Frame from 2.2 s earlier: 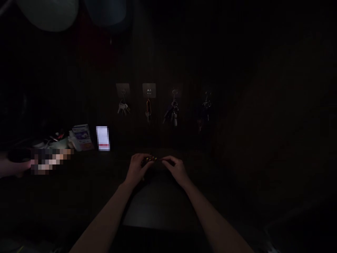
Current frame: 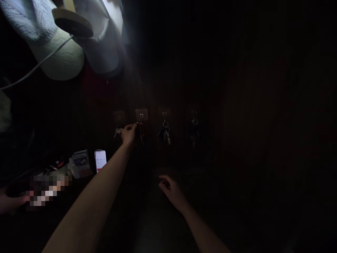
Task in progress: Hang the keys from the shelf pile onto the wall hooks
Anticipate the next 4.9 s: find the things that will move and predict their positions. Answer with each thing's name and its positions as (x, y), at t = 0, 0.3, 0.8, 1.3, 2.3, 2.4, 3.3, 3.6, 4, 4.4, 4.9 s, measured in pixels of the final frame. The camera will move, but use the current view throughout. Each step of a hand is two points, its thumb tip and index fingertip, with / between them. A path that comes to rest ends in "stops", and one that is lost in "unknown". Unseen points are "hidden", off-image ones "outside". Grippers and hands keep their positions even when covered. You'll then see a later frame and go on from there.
key with orange cord: (140, 130) (140, 132) (140, 137) (141, 140) stops
key with red-brown strap: hidden hidden hidden (141, 187) hidden hidden (142, 193) (144, 192) (148, 190) (151, 191) (151, 191)
left hand: (136, 124)/(135, 125) (139, 132)/(139, 135) (143, 150)/(142, 149) (139, 165)/(139, 163) (141, 189)/(143, 185) (140, 188)/(142, 184) (140, 181)/(140, 177) (143, 183)/(144, 179) (145, 184)/(146, 180) (151, 195)/(151, 184) (151, 196)/(152, 184)
right hand: (160, 184)/(158, 178) (161, 183)/(158, 179) (160, 184)/(157, 180) (160, 184)/(157, 180) (149, 205)/(143, 196) (147, 206)/(143, 197) (151, 193)/(146, 185) (147, 201)/(141, 192) (153, 188)/(150, 187) stops

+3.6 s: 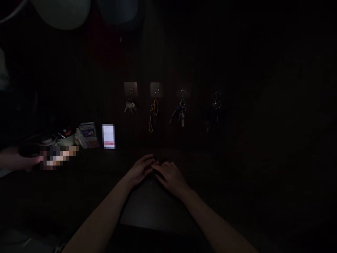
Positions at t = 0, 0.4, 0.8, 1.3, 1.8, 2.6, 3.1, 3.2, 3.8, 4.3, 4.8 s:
key with red-brown strap: (154, 169) (158, 167) (161, 168) (161, 168) (159, 168) (156, 168) (150, 163) (150, 163) (151, 151) (158, 115) (158, 105)
left hand: (152, 160)/(153, 156) (156, 161)/(156, 157) (161, 172)/(161, 162) (161, 173)/(161, 162) (160, 169)/(159, 165) (153, 157)/(157, 170) (146, 151)/(149, 148) (144, 151)/(147, 149) (148, 138)/(147, 139) (158, 106)/(156, 107) (160, 95)/(159, 95)
right hand: (157, 176)/(151, 168) (163, 166)/(159, 165) (165, 164)/(161, 164) (164, 165)/(160, 163) (163, 169)/(160, 166) (162, 170)/(157, 165) (162, 172)/(156, 171) (163, 172)/(155, 171) (163, 170)/(159, 166) (164, 169)/(160, 166) (166, 168)/(161, 166)

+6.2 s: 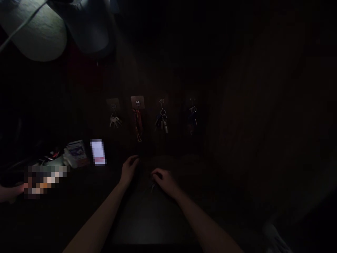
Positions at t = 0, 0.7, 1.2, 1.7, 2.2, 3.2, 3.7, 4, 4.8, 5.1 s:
silver keys with red cord: (152, 185) (154, 182) (156, 179) (151, 175) (152, 174) (150, 175) (153, 174) stops
left hand: (138, 159)/(139, 156) (149, 176)/(147, 179) (151, 186)/(151, 180) (148, 171)/(151, 174) (146, 170)/(150, 170) (145, 171)/(148, 171) (148, 173)/(152, 174) (149, 173)/(151, 170) (153, 180)/(153, 168) (152, 177)/(154, 170)
right hand: (154, 175)/(149, 176) (158, 170)/(155, 171) (159, 172)/(155, 171) (156, 172)/(154, 166) (156, 177)/(150, 171) (156, 172)/(158, 172) (155, 168)/(158, 168) (157, 166)/(160, 166) (161, 163)/(163, 161) (158, 166)/(157, 162)

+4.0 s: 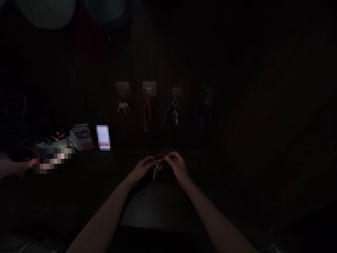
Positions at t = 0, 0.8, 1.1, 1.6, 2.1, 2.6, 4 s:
silver keys with red cord: (157, 164) (159, 163) (160, 164) (157, 172) (164, 165) (151, 138) (151, 113)
left hand: (156, 163)/(158, 160) (161, 170)/(160, 159) (160, 167)/(161, 160) (159, 164)/(158, 163) (162, 162)/(160, 163) (154, 127)/(152, 129) (148, 107)/(147, 99)

